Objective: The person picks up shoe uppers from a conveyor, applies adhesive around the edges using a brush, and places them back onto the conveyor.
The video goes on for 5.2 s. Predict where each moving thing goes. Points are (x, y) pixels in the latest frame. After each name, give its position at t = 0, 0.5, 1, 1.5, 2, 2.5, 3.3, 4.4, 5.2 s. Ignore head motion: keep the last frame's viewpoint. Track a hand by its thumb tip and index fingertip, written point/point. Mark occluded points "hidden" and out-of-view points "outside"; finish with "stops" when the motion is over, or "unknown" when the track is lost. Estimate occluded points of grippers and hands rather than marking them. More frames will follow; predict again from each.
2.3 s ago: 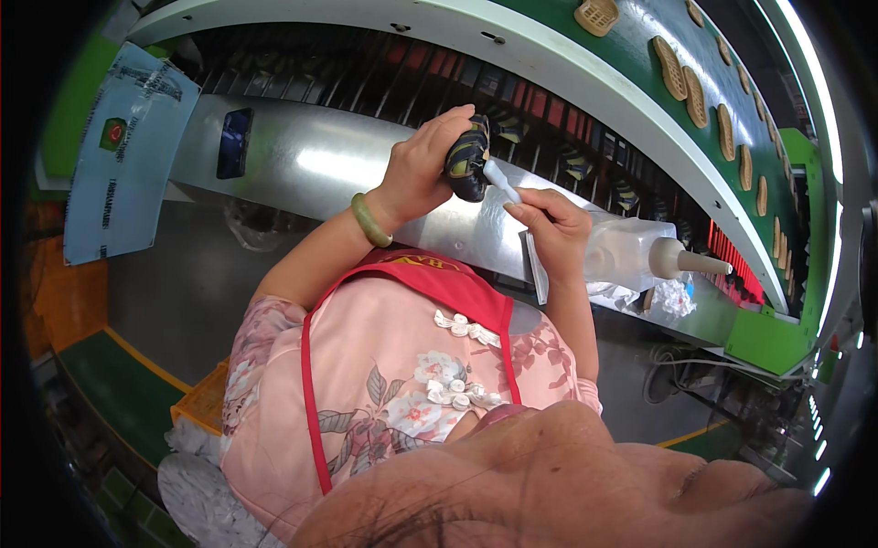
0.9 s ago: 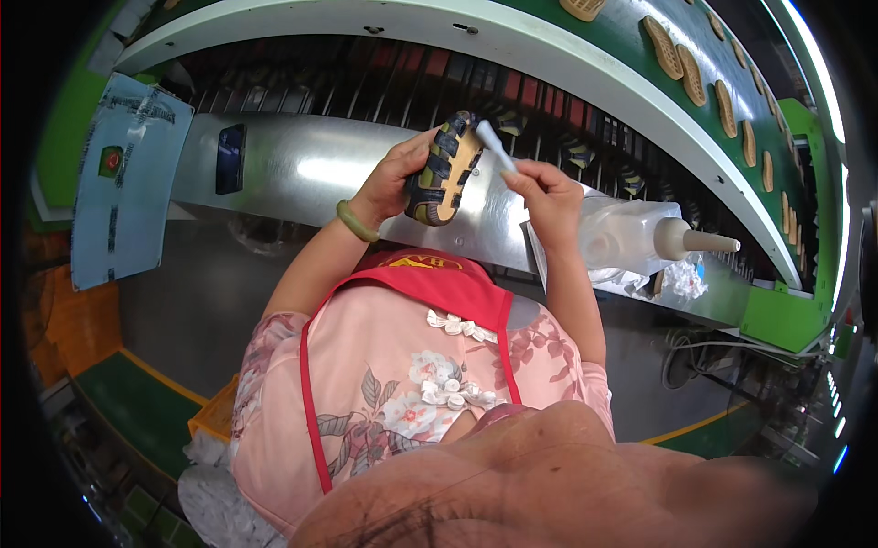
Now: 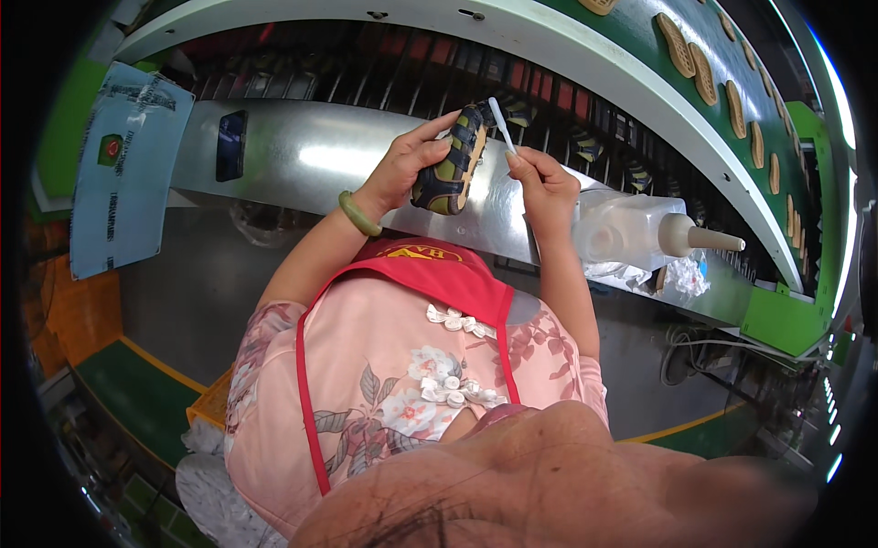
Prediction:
white toothbrush-style glue brush: (505, 133) (497, 154) (479, 177) (477, 182) (475, 174) (492, 180) (503, 146) (499, 160) (501, 154)
navy and green sandal upper: (451, 162) (447, 162) (440, 153) (444, 157) (443, 160) (443, 157) (446, 134) stops
left hand: (448, 142)/(462, 115) (442, 136)/(462, 119) (430, 120)/(453, 117) (437, 123)/(464, 144) (435, 126)/(462, 148) (431, 123)/(461, 143) (451, 179)/(455, 114) (431, 140)/(450, 107) (420, 139)/(443, 106)
right hand: (514, 159)/(515, 152) (508, 173)/(512, 163) (491, 197)/(495, 187) (494, 192)/(499, 181) (488, 186)/(492, 176) (504, 190)/(505, 180) (513, 171)/(512, 160) (507, 182)/(510, 170) (512, 182)/(517, 173)

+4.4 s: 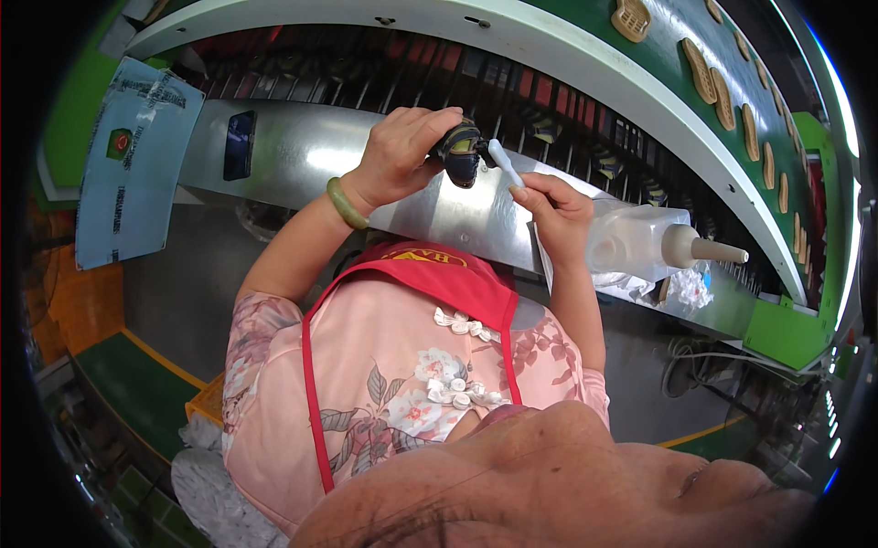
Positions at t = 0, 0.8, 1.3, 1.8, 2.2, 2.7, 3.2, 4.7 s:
white toothbrush-style glue brush: (509, 169) (511, 162) (519, 158) (506, 170) (505, 154) (487, 150) (496, 167) (503, 178)
navy and green sandal upper: (460, 151) (461, 146) (461, 148) (459, 151) (460, 149) (446, 139) (449, 136) (468, 156)
left hand: (442, 147)/(462, 115) (431, 146)/(455, 113) (442, 151)/(458, 114) (441, 150)/(456, 117) (465, 163)/(461, 122) (469, 156)/(442, 108) (455, 134)/(453, 112) (466, 148)/(471, 132)
right hand: (516, 190)/(519, 179) (521, 191)/(526, 182) (524, 192)/(524, 181) (520, 192)/(525, 179) (511, 192)/(508, 184) (499, 179)/(502, 171) (505, 204)/(502, 193) (511, 210)/(510, 202)

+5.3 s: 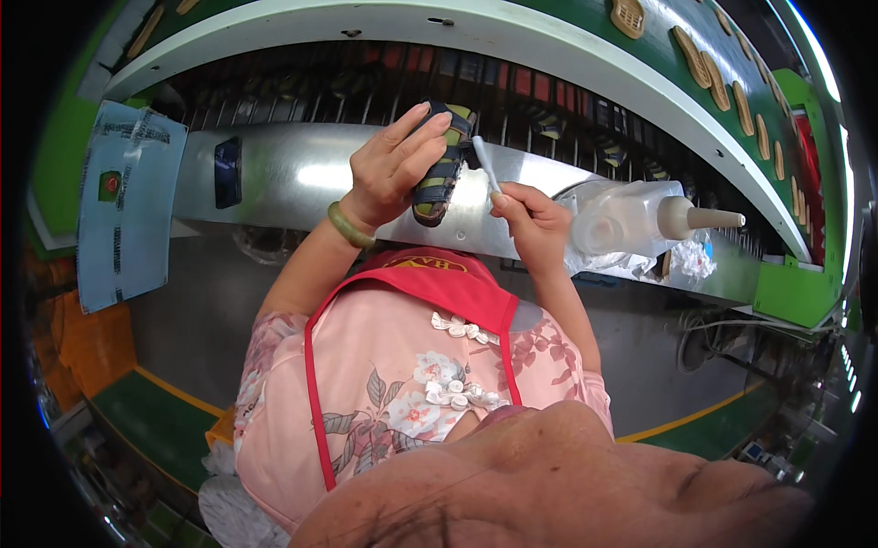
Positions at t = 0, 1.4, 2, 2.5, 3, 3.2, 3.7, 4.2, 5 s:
white toothbrush-style glue brush: (488, 169) (570, 253) (598, 254) (583, 248) (590, 243) (589, 246) (524, 184) (514, 161) (503, 178)
navy and green sandal upper: (442, 163) (497, 111) stops
navy and green sandal upper: hidden hidden hidden (371, 108) (418, 120) (452, 150) (479, 148) (473, 160) (461, 154)
left hand: (439, 156)/(441, 141) (396, 69)/(383, 50) (348, 97)/(337, 82) (371, 124)/(377, 103) (446, 156)/(434, 110) (476, 173)/(463, 120) (487, 150)/(482, 112) (481, 156)/(476, 124) (469, 156)/(465, 116)
right hand: (498, 198)/(496, 190) (564, 271)/(560, 271) (593, 270)/(593, 271) (587, 263)/(587, 267) (587, 257)/(585, 257) (584, 259)/(585, 260) (531, 217)/(521, 210) (518, 197)/(515, 189) (511, 204)/(516, 193)

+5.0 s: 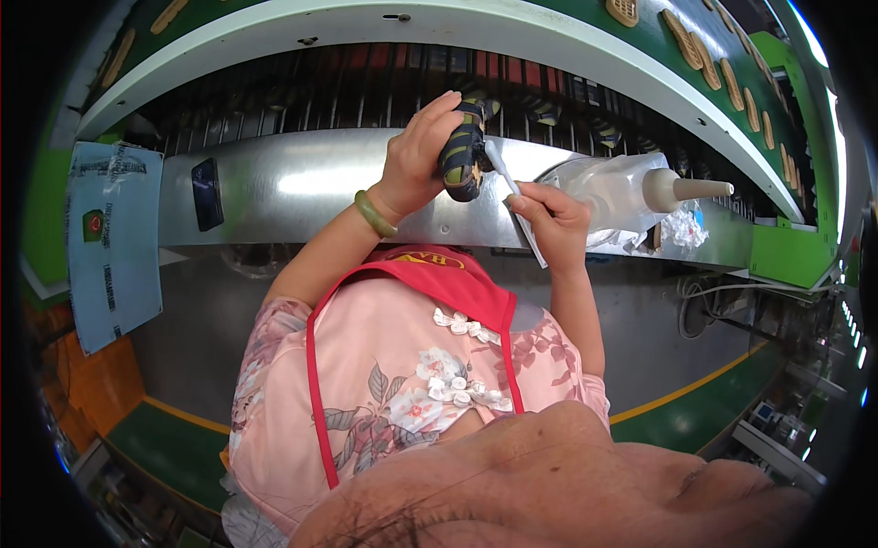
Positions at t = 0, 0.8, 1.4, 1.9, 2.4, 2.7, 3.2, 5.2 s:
white toothbrush-style glue brush: (503, 173) (506, 177) (506, 177) (502, 176) (481, 166) (481, 147) (495, 133) (462, 188)
navy and green sandal upper: (462, 153) (466, 168) (463, 182) (455, 181) (443, 148) (448, 156) (447, 162) (430, 174)
left hand: (468, 154)/(465, 116) (464, 192)/(476, 145) (454, 230)/(482, 175) (447, 182)/(468, 140) (435, 140)/(443, 108) (443, 149)/(448, 113) (439, 153)/(448, 120) (426, 140)/(450, 159)
right hand: (514, 198)/(517, 186) (516, 196)/(522, 184) (516, 193)/(522, 183) (518, 192)/(523, 183) (493, 196)/(489, 193) (492, 183)/(487, 181) (502, 165)/(504, 157) (484, 193)/(486, 180)

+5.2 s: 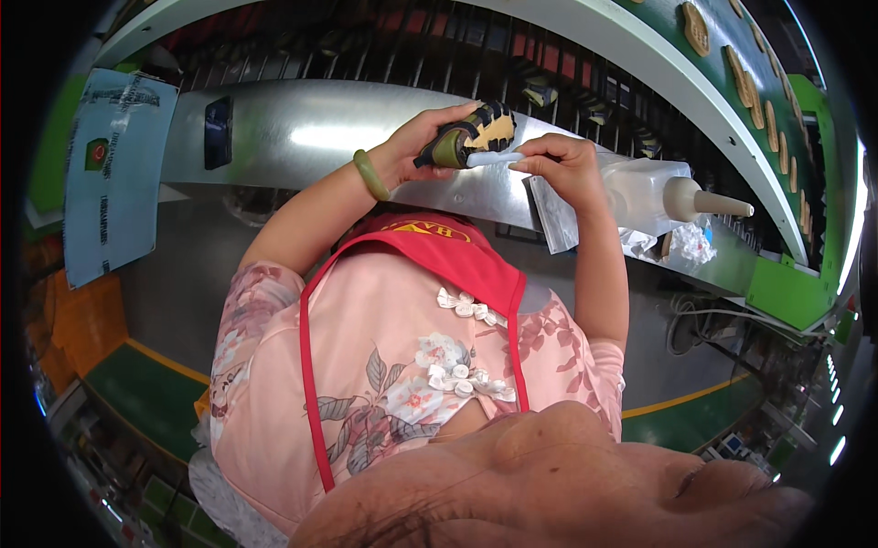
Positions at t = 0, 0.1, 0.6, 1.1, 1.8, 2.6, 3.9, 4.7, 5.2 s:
white toothbrush-style glue brush: (497, 158) (496, 159) (503, 158) (536, 116) (518, 131) (511, 140) (513, 134) (516, 132) (528, 127)
navy and green sandal upper: (468, 137) (466, 140) (465, 145) (466, 107) (480, 88) (475, 116) (490, 104) (482, 102) (478, 101)
left hand: (470, 103)/(490, 126) (470, 106)/(488, 131) (466, 111)/(485, 143) (452, 98)/(466, 82) (478, 94)/(486, 62) (478, 121)/(486, 85) (473, 103)/(480, 75) unknown
right hand: (518, 166)/(521, 154) (518, 163)/(522, 151) (531, 151)/(533, 137) (547, 141)/(549, 135) (534, 161)/(532, 153) (531, 161)/(537, 150) (524, 165)/(525, 157) (525, 163)/(525, 153) (536, 154)/(535, 151)

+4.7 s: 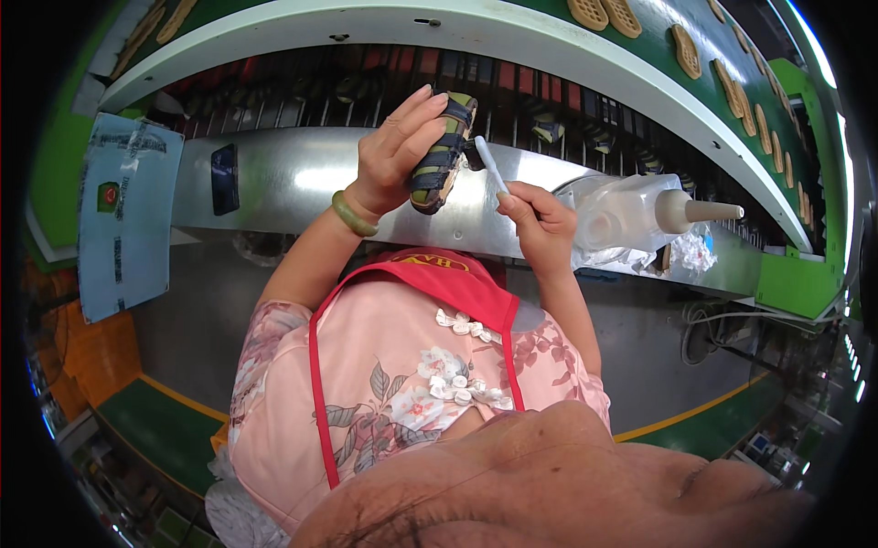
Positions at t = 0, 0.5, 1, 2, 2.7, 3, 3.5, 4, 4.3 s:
white toothbrush-style glue brush: (492, 169) (509, 161) (554, 220) (601, 255) (589, 238) (599, 239) (596, 239) (508, 174) (504, 150)
navy and green sandal upper: (445, 148) (444, 146) (474, 107) (487, 110) (487, 110) (487, 110) (487, 110) hidden hidden
navy and green sandal upper: hidden hidden hidden hidden (376, 101) (393, 114) (453, 155) (471, 142) (465, 147)
right hand: (503, 197)/(504, 187) (518, 186)/(518, 183) (553, 242)/(550, 240) (600, 272)/(604, 273) (590, 255)/(581, 260) (596, 255)/(585, 254) (590, 250)/(585, 250) (520, 209)/(508, 203) (510, 188)/(504, 181)

